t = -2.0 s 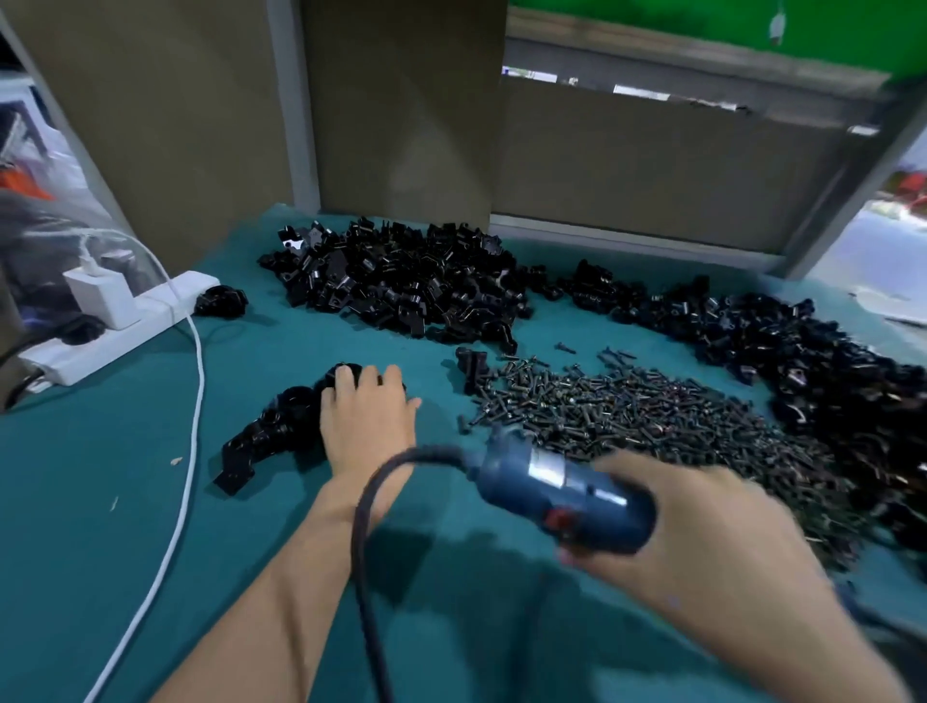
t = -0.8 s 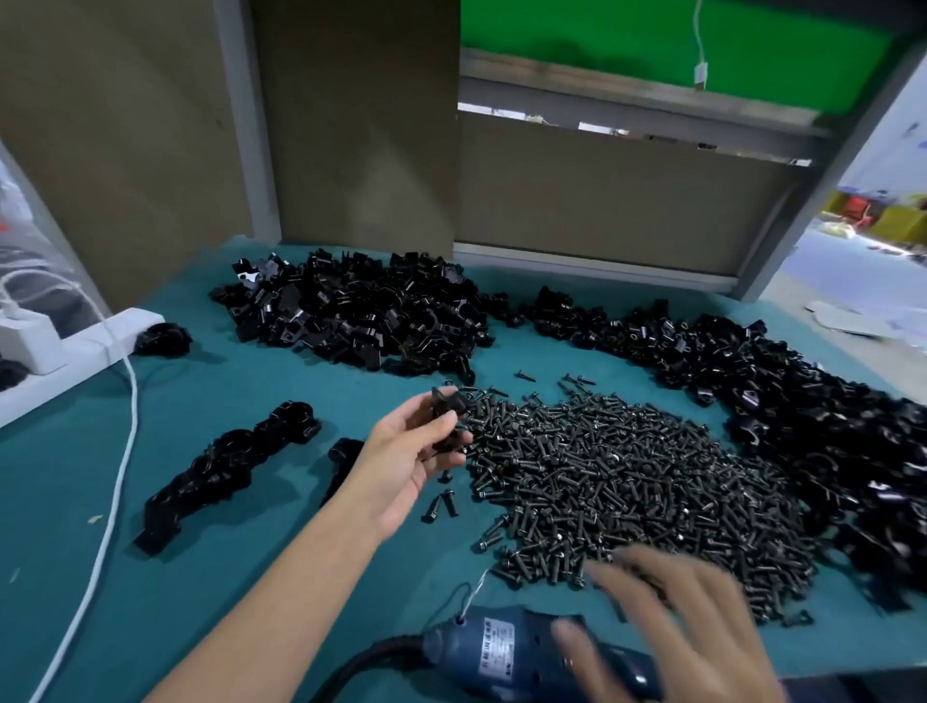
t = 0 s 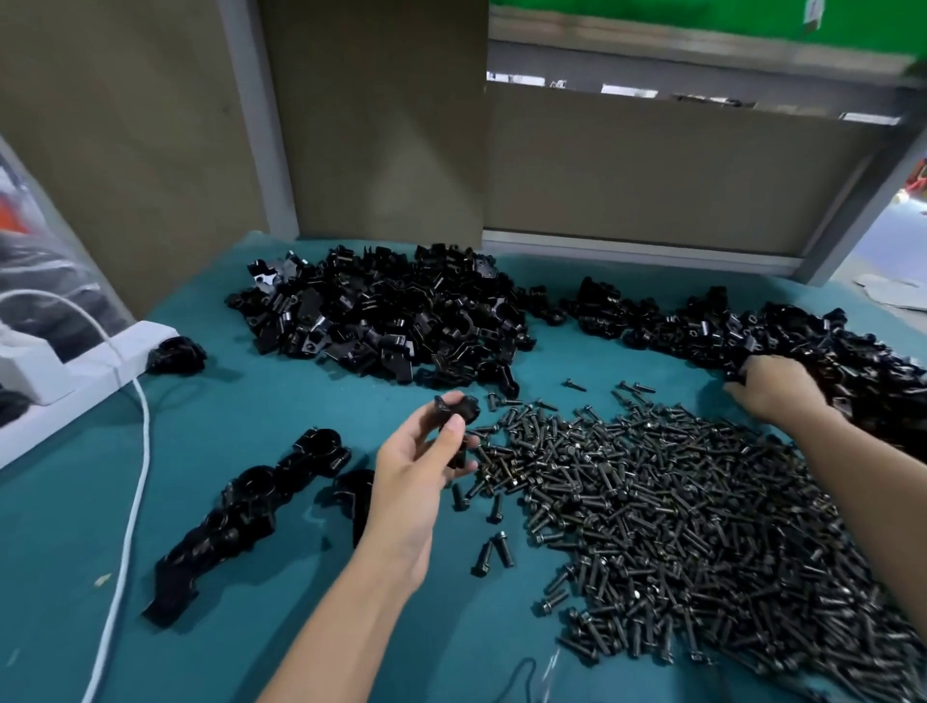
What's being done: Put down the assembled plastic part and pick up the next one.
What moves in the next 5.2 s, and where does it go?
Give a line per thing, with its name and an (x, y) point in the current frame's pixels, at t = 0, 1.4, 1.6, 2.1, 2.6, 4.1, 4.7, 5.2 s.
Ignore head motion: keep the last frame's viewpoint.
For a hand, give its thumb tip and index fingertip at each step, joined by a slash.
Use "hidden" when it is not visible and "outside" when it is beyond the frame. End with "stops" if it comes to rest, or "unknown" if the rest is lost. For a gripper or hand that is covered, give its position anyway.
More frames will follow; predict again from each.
black plastic clamp body: (455, 426) (507, 475) (505, 480) (503, 462) (499, 464) (477, 458) (497, 460) (492, 451)
curved black plastic clamp cap: hidden (523, 456) (518, 459) (519, 443) (510, 440) (492, 449) (511, 453) (506, 449)
dark metal screw: hidden hidden hidden hidden hidden (655, 448) (512, 428) (488, 426)
left hand: (455, 424)/(465, 398) (512, 467)/(538, 450) (507, 471)/(532, 452) (502, 462)/(514, 438) (499, 455)/(513, 438) (470, 442)/(488, 436) (495, 451)/(497, 441) (491, 443)/(486, 441)
right hand: (729, 387)/(753, 396) (529, 432)/(499, 429) (516, 449)/(512, 438) (528, 441)/(531, 408) (505, 459)/(515, 426) (672, 444)/(658, 453) (528, 428)/(519, 429) (539, 436)/(494, 386)

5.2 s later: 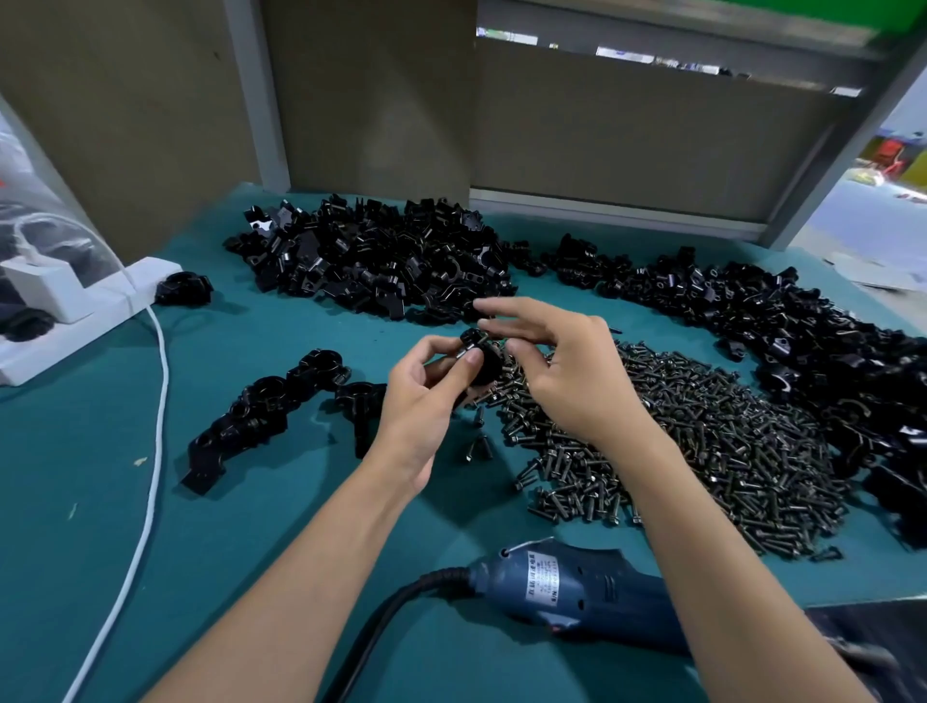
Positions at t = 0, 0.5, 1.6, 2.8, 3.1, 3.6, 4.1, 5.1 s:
black plastic clamp body: (477, 362) (447, 358) (461, 369) (463, 366) (463, 368) (442, 356) (442, 358) (467, 370)
curved black plastic clamp cap: (488, 358) (458, 349) (473, 360) (476, 359) (476, 360) (453, 346) (453, 348) (478, 364)
dark metal screw: hidden (530, 378) (549, 351) (495, 350) (496, 352) hidden hidden hidden
dark metal screw: hidden hidden hidden hidden hidden hidden (518, 368) (492, 355)
left hand: (476, 353)/(472, 353) (441, 340)/(453, 341) (457, 349)/(468, 353) (450, 342)/(468, 343) (451, 344)/(468, 344) (433, 336)/(443, 331) (434, 336)/(445, 335) (455, 345)/(484, 348)
right hand: (516, 343)/(479, 299) (523, 389)/(517, 369) (549, 354)/(539, 328) (510, 346)/(495, 329) (512, 348)/(494, 332) (606, 368)/(566, 353) (522, 358)/(528, 365) (494, 356)/(499, 336)

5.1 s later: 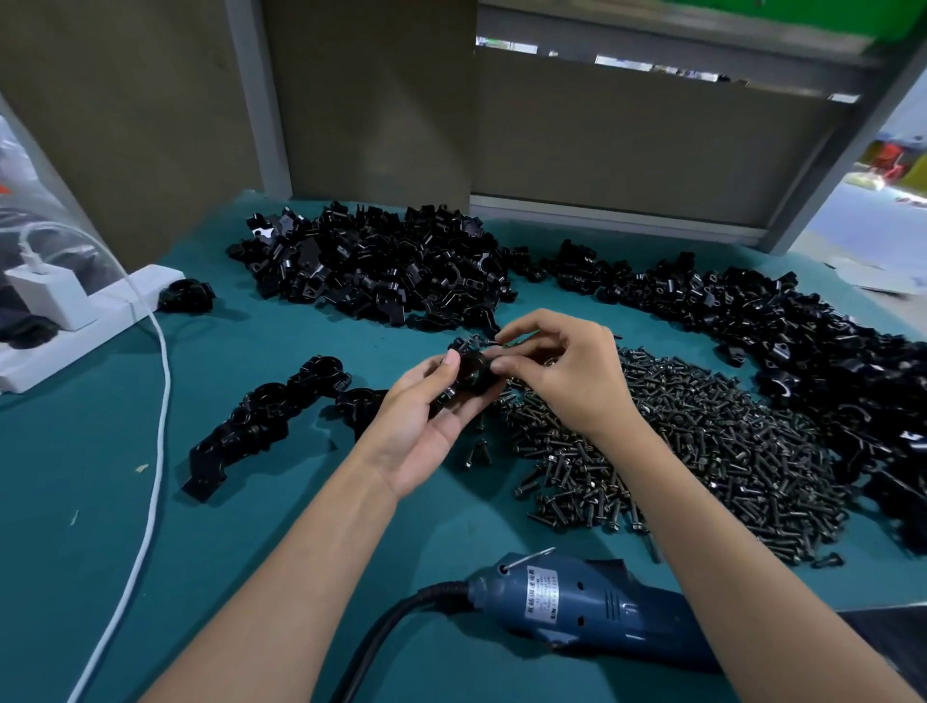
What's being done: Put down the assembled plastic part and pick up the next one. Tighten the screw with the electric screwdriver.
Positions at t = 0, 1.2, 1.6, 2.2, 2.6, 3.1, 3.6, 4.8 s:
blue electric screwdriver: (623, 616) hidden hidden (689, 329) (657, 349) (659, 353) (666, 353) (658, 363)
black plastic clamp body: (466, 375) (457, 374) (467, 386) (460, 399) (444, 401) (450, 408) (457, 419) (455, 415)
curved black plastic clamp cap: (478, 370) (465, 369) (479, 381) (475, 396) (458, 401) (464, 408) (470, 419) (469, 416)
left hand: (455, 351)/(483, 354) (492, 391)/(480, 354) (501, 409)/(493, 371) (490, 431)/(492, 379) (469, 435)/(472, 387) (474, 446)/(474, 401) (479, 460)/(482, 418) (477, 448)/(476, 404)

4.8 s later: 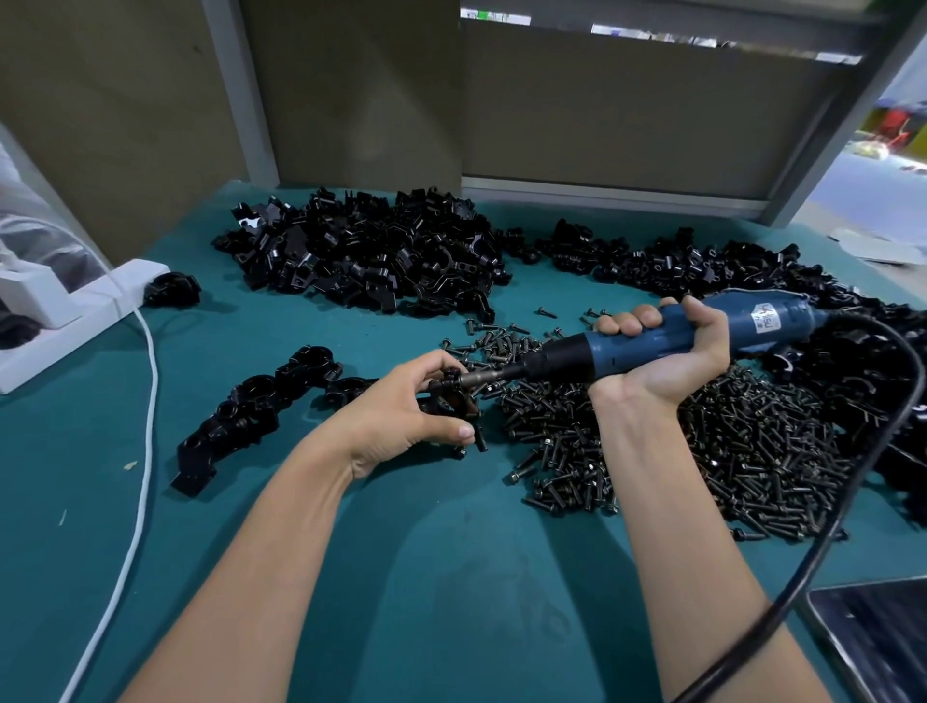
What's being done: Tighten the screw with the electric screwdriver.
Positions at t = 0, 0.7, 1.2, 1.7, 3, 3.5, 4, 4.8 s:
blue electric screwdriver: (655, 341) (655, 346) (654, 349) (680, 337) (686, 341) (688, 341) (696, 344) (696, 324)
black plastic clamp body: (448, 401) (448, 404) (446, 401) (456, 404) (441, 383) (444, 389) (451, 384) (458, 381)
curved black plastic clamp cap: (462, 401) (461, 404) (460, 400) (470, 406) (454, 381) (459, 387) (464, 382) (472, 380)
left hand: (471, 434)/(469, 390) (473, 436)/(469, 393) (476, 430)/(470, 389) (481, 442)/(481, 399) (483, 427)/(475, 374) (473, 428)/(478, 382) (491, 427)/(483, 373) (498, 414)/(485, 365)
right hand: (675, 299)/(661, 311) (676, 303)/(663, 315) (677, 308)/(659, 318) (708, 298)/(688, 292) (713, 303)/(693, 300) (719, 304)/(694, 294) (725, 307)/(703, 295) (732, 261)/(696, 280)

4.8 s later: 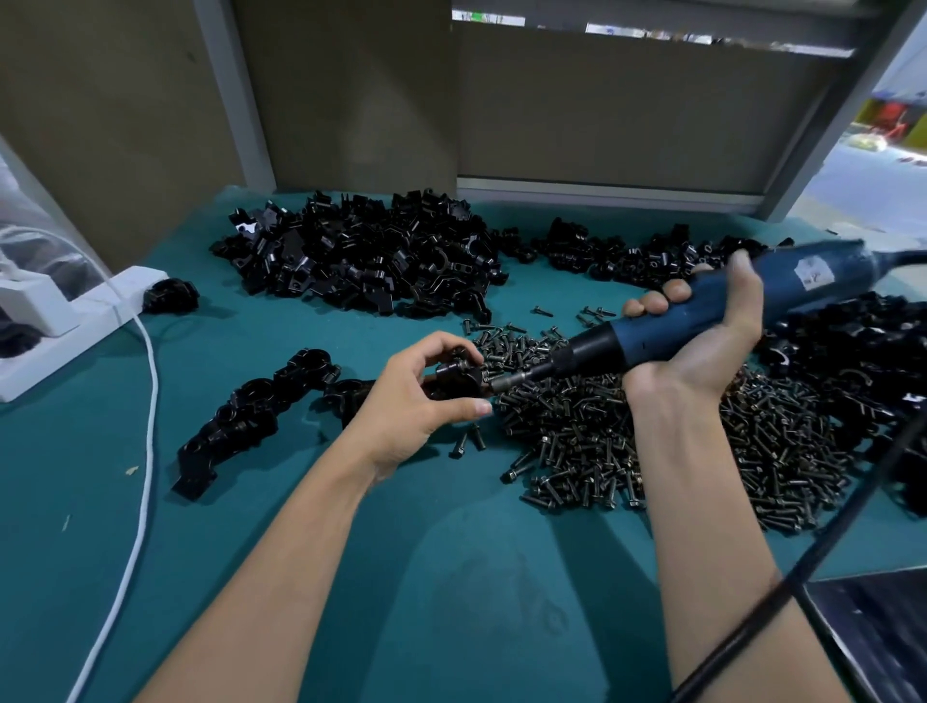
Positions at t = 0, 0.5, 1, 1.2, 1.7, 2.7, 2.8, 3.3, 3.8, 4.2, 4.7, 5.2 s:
blue electric screwdriver: (688, 319) (644, 215) (648, 227) (643, 237) (637, 233) (656, 331) (653, 331) (652, 323) (512, 295) (532, 287) (671, 319) (669, 342)
black plastic clamp body: (453, 380) (440, 368) (437, 365) (436, 366) (435, 370) (417, 362) (415, 361) (421, 356) (429, 336) (437, 324) (408, 351) (418, 374)
curved black plastic clamp cap: (468, 378) (452, 364) (450, 368) (449, 368) (448, 371) (430, 361) (428, 360) (434, 341) (437, 312) (447, 299) (420, 346) (431, 372)
left hand: (494, 412)/(481, 363) (483, 370)/(473, 376) (466, 342)/(461, 369) (459, 350)/(451, 376) (453, 351)/(448, 376) (438, 344)/(438, 353) (436, 345)/(436, 353) (405, 297)/(440, 334) (393, 282)/(476, 296) (429, 276)/(490, 291) (444, 358)/(422, 341) (458, 391)/(440, 357)
right hand: (723, 255)/(687, 275) (758, 165)/(623, 147) (670, 132)/(642, 181) (619, 172)/(629, 196) (611, 178)/(619, 198) (779, 304)/(649, 276) (773, 294)/(650, 273) (620, 274)/(598, 272) (445, 320)/(469, 291) (450, 307)/(478, 282) (640, 280)/(655, 268) (667, 296)/(678, 301)

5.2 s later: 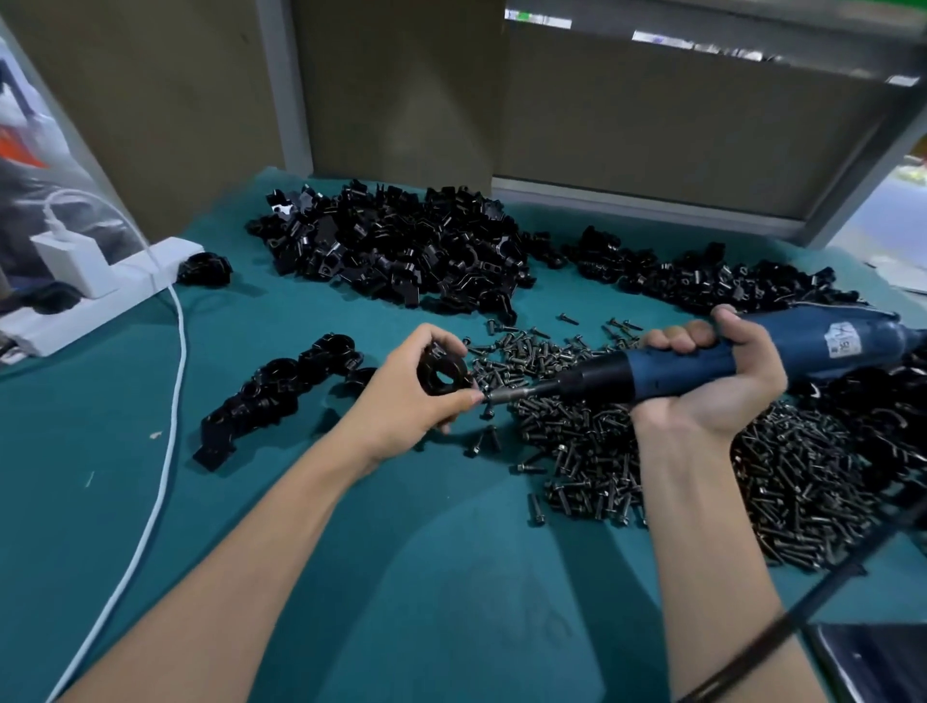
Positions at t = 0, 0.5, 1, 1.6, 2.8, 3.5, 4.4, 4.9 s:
blue electric screwdriver: (702, 364) (688, 366) (679, 364) (671, 364) (681, 373) (700, 355) (701, 355) (692, 370)
black plastic clamp body: (442, 371) (446, 380) (444, 385) (445, 393) (461, 404) (458, 412) (461, 406) (472, 399)
curved black plastic clamp cap: (455, 370) (457, 380) (454, 387) (454, 394) (468, 406) (470, 413) (471, 407) (479, 398)
left hand: (479, 391)/(465, 356) (482, 407)/(463, 376) (469, 412)/(459, 381) (460, 422)/(461, 387) (466, 416)/(474, 389) (485, 453)/(478, 411) (494, 441)/(481, 398) (449, 416)/(473, 382)
right hand: (705, 316)/(717, 323) (691, 317)/(703, 328) (680, 317)/(692, 328) (670, 322)/(682, 332) (688, 319)/(689, 342) (703, 312)/(705, 304) (703, 308)/(707, 314) (701, 320)/(702, 343)

